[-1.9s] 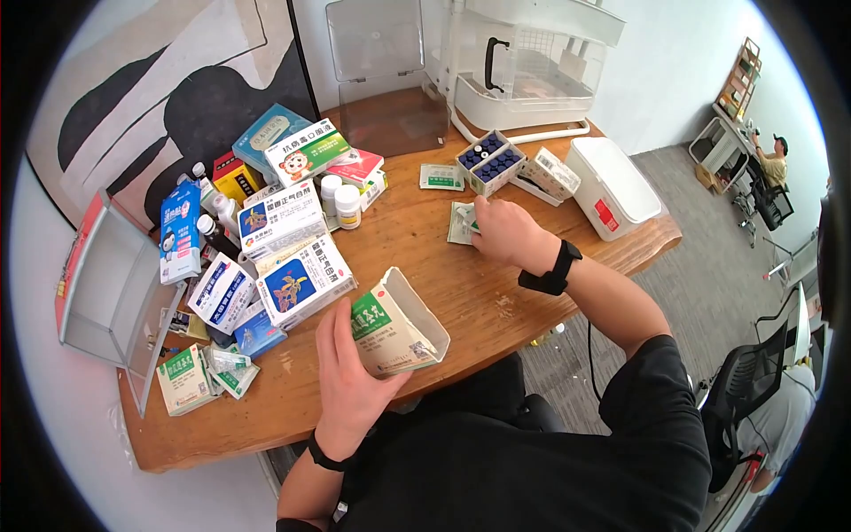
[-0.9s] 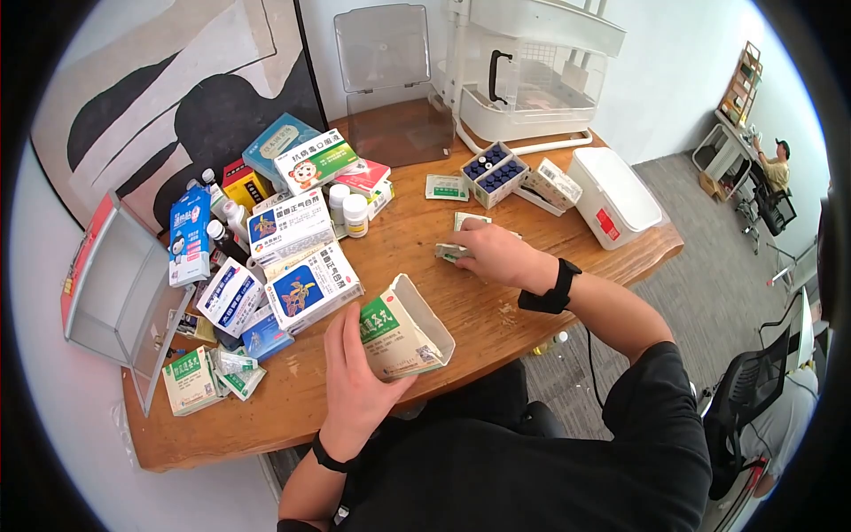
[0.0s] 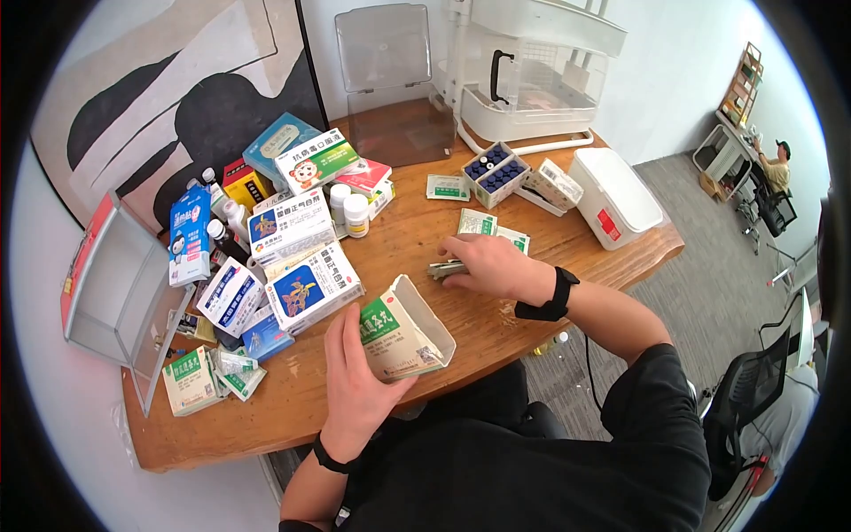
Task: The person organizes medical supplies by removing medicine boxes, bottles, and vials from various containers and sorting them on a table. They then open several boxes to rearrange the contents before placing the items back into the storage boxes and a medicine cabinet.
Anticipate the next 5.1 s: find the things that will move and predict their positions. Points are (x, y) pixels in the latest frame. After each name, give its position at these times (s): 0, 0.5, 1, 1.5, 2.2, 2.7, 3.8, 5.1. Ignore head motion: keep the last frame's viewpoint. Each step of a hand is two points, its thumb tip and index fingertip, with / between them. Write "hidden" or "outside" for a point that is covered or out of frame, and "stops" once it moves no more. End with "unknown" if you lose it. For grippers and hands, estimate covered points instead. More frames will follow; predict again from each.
stack of green and white sachets: (448, 269) (458, 248) (476, 310) (476, 315) (454, 300) (444, 289) hidden (428, 315)
green and white sachet: (448, 188) (448, 188) (448, 188) (448, 188) (448, 188) (448, 188) (448, 188) (469, 209)
right hand: (451, 281)/(446, 254) (463, 264)/(475, 248) (479, 324)/(484, 303) (480, 334)/(481, 306) (449, 329)/(456, 305) (441, 311)/(446, 292) (413, 388)/(403, 283) (469, 204)/(462, 191)

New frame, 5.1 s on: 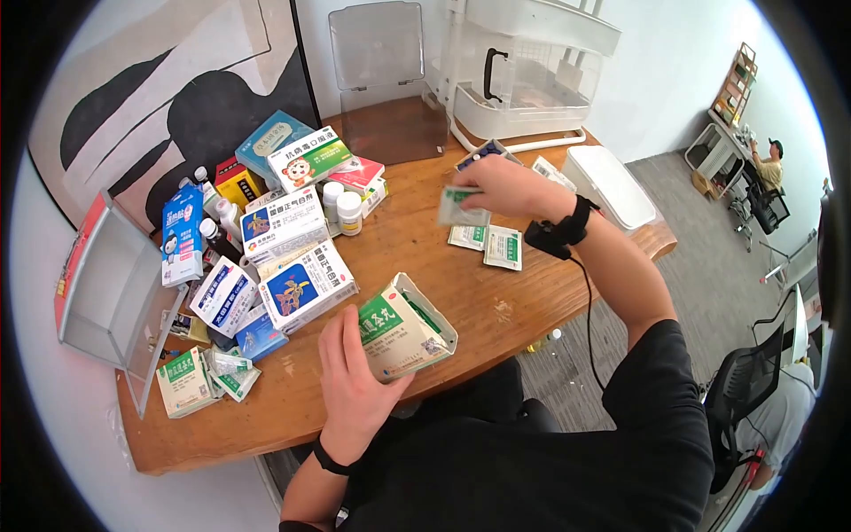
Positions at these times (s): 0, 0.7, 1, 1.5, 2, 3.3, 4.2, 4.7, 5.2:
green and white sachet: (463, 206) (470, 233) (473, 234) (489, 213) (514, 238) (507, 246) (470, 250) (477, 259) (455, 316)
green and white sachet: (468, 234) (468, 234) (487, 246) (492, 220) (515, 243) (507, 252) (473, 255) (473, 269) (444, 330)
green and white sachet: (503, 247) (503, 247) (503, 247) (503, 247) (503, 247) (510, 264) (476, 262) (473, 287) (439, 344)
right hand: (463, 201)/(455, 188) (484, 238)/(453, 222) (483, 234)/(462, 220) (496, 214)/(492, 199) (518, 246)/(531, 236) (505, 261)/(516, 217) (478, 264)/(479, 243) (467, 282)/(471, 258) (455, 339)/(462, 307)

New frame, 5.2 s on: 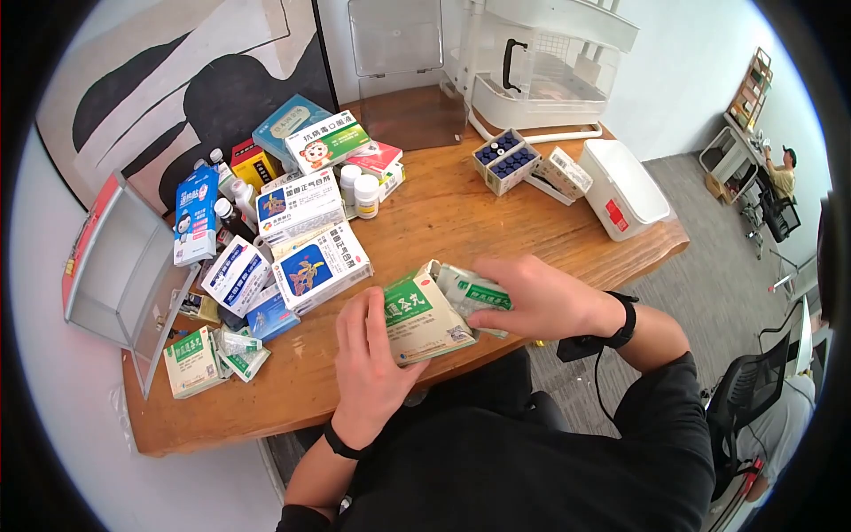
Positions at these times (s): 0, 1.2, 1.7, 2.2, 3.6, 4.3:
cream and green medicine box: (425, 318) (416, 313) (417, 314) (396, 330) (397, 328) (365, 363)
green and white sachet: (473, 295) (442, 284) hidden hidden hidden hidden
green and white sachet: (471, 298) (442, 287) hidden hidden hidden hidden
green and white sachet: (472, 302) (441, 288) hidden hidden hidden hidden
white plastic case with clear lid and red handle: (622, 189) (622, 189) (622, 189) (622, 189) (655, 211) (473, 317)
left hand: (420, 351)/(378, 288) (420, 346)/(371, 287) (419, 347)/(371, 286) (406, 363)/(347, 299) (407, 361)/(346, 298) (374, 403)/(292, 313)
right hand: (471, 322)/(479, 290) (434, 341)/(444, 257) (453, 363)/(434, 269) (688, 226)/(673, 230) (690, 241)/(683, 229) (537, 270)/(515, 268)

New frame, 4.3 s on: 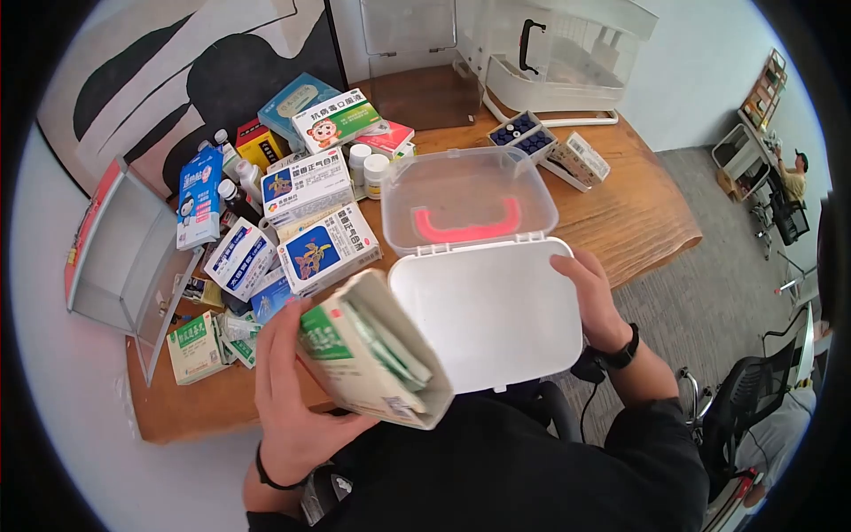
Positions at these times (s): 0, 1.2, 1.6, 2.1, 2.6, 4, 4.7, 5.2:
cream and green medicine box: (372, 351) (487, 298) (483, 304) stops
white plastic case with clear lid and red handle: (485, 306) (495, 274) (474, 286) (476, 292) (481, 297) (475, 287) stops
open box of blue vials with two white caps: (513, 130) (513, 130) (513, 130) (513, 130) (513, 130) (508, 137) (489, 141) (474, 121)
left hand: (380, 395)/(295, 301) (475, 332)/(484, 254) (358, 357)/(342, 349) (371, 362)/(358, 359) (372, 367)/(357, 365) (417, 367)/(391, 330) stops
right hand: (553, 259)/(530, 255) (535, 219)/(501, 242) (563, 227)/(520, 235) (575, 283)/(545, 275) (571, 270)/(546, 275) (504, 146)/(514, 101) (484, 147)/(498, 124) (471, 122)/(470, 98)

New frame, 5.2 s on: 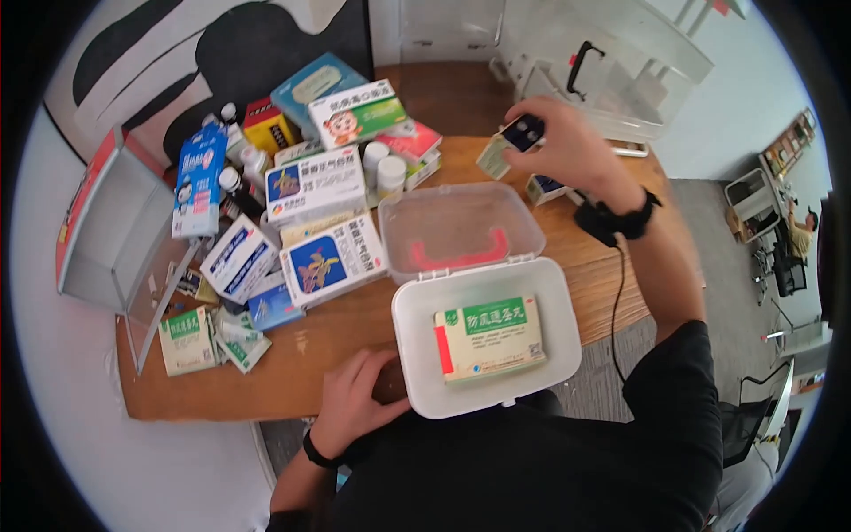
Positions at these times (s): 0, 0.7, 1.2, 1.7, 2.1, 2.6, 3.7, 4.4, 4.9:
open box of blue vials with two white caps: (512, 145) (440, 354) (438, 356) (442, 356) (444, 353) (438, 358) (428, 355) (437, 356) (435, 355)
right hand: (512, 153)/(514, 122) (465, 387)/(424, 354) (461, 388)/(430, 354) (466, 387)/(440, 352) (480, 387)/(430, 348) (468, 393)/(423, 355) (519, 403)/(486, 300) (520, 401)/(483, 319) (521, 400)/(490, 319)

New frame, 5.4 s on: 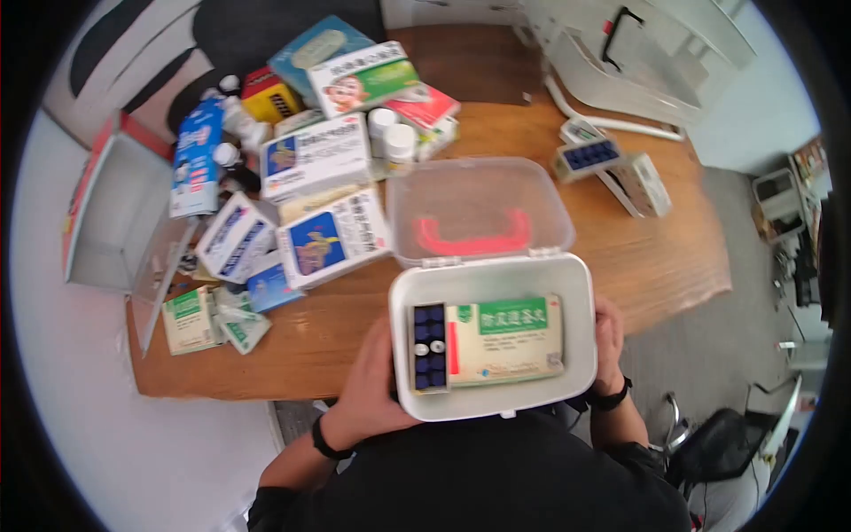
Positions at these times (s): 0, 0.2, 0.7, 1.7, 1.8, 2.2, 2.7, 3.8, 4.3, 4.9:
open box of blue vials: (588, 160) (588, 160) (588, 160) (588, 160) (588, 160) (588, 160) (588, 160) (494, 111) stops
small cream patterned medicine box: (645, 185) (645, 185) (645, 185) (643, 181) (650, 180) (663, 193) (607, 237) stops
white and green cartoon medicine box: (363, 78) (363, 78) (363, 78) (363, 78) (363, 78) (363, 78) (363, 78) (363, 78) (363, 78) (389, 68)
left hand: (447, 404)/(414, 309) (449, 390)/(397, 298) (450, 393)/(411, 305) (456, 398)/(412, 301) (454, 393)/(407, 304) (457, 396)/(411, 303) (460, 391)/(418, 305) (452, 385)/(411, 310) (448, 381)/(414, 305) (452, 388)/(421, 309)
right hand: (606, 328)/(576, 308) (604, 299)/(568, 296) (592, 293)/(575, 321) (639, 202)/(656, 182) (648, 201)/(664, 185) (657, 212)/(673, 200) (633, 230)/(638, 205) (495, 125)/(500, 100) (431, 98)/(398, 40) (426, 79)/(402, 31)

